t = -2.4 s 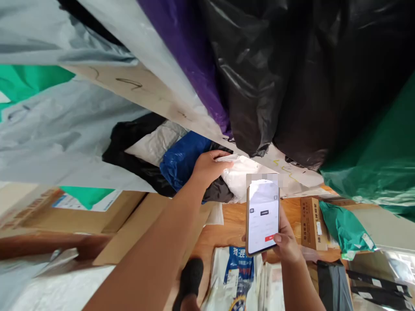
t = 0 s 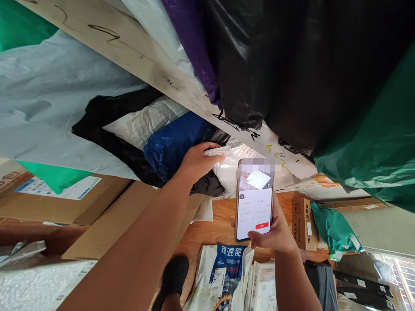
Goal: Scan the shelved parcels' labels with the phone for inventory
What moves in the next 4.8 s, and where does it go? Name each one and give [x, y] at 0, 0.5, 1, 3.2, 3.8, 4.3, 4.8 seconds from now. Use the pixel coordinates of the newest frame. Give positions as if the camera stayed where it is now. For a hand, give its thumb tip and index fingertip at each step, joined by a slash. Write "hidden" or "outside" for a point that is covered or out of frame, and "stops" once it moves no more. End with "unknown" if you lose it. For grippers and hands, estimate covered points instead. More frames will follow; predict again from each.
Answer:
smartphone: [254, 201] [255, 200] [255, 200] [258, 225] outside hidden hidden
white plastic parcel: [231, 168] [231, 168] [231, 167] [243, 174] stops
left hand: [223, 157]/[223, 151] [223, 157]/[222, 150] [223, 157]/[222, 150] [217, 176]/[214, 161] unknown
right hand: [245, 238]/[252, 195] [246, 237]/[255, 195] [246, 237]/[256, 192] [263, 268]/[256, 213] unknown

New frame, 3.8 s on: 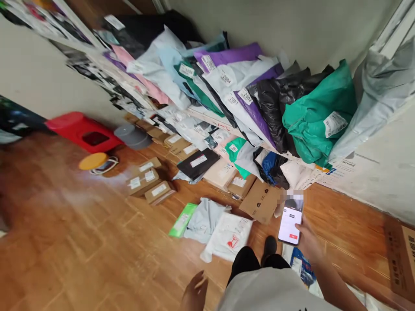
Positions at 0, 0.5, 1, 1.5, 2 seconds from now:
smartphone: [290, 220] [149, 309] outside outside outside
left hand: [204, 277]/[202, 275] outside/[166, 275] outside outside outside
right hand: [291, 224]/[292, 214] outside/[159, 284] outside outside outside

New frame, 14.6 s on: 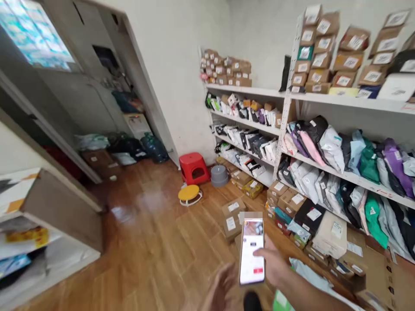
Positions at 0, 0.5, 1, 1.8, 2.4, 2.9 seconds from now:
smartphone: [252, 250] [217, 184] [184, 165] [187, 143] [202, 134] [208, 129]
left hand: [221, 258]/[235, 249] [209, 180]/[212, 183] [175, 163]/[182, 166] [183, 142]/[189, 146] [196, 136]/[203, 135] [204, 126]/[212, 131]
right hand: [252, 256]/[251, 235] [213, 183]/[217, 180] [185, 165]/[185, 160] [182, 143]/[187, 139] [201, 132]/[204, 131] [203, 127]/[211, 128]

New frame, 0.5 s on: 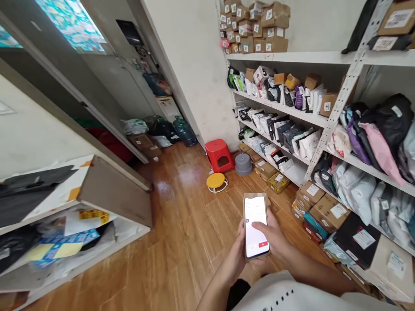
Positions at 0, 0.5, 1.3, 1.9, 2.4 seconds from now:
smartphone: [256, 226] [208, 175] [211, 136] [227, 121] [233, 115]
left hand: [246, 226]/[247, 213] [196, 173]/[206, 171] [206, 135]/[214, 138] [220, 124]/[228, 123] [229, 111]/[237, 117]
right hand: [251, 227]/[255, 215] [209, 176]/[209, 167] [205, 137]/[211, 131] [226, 120]/[230, 117] [228, 112]/[237, 114]

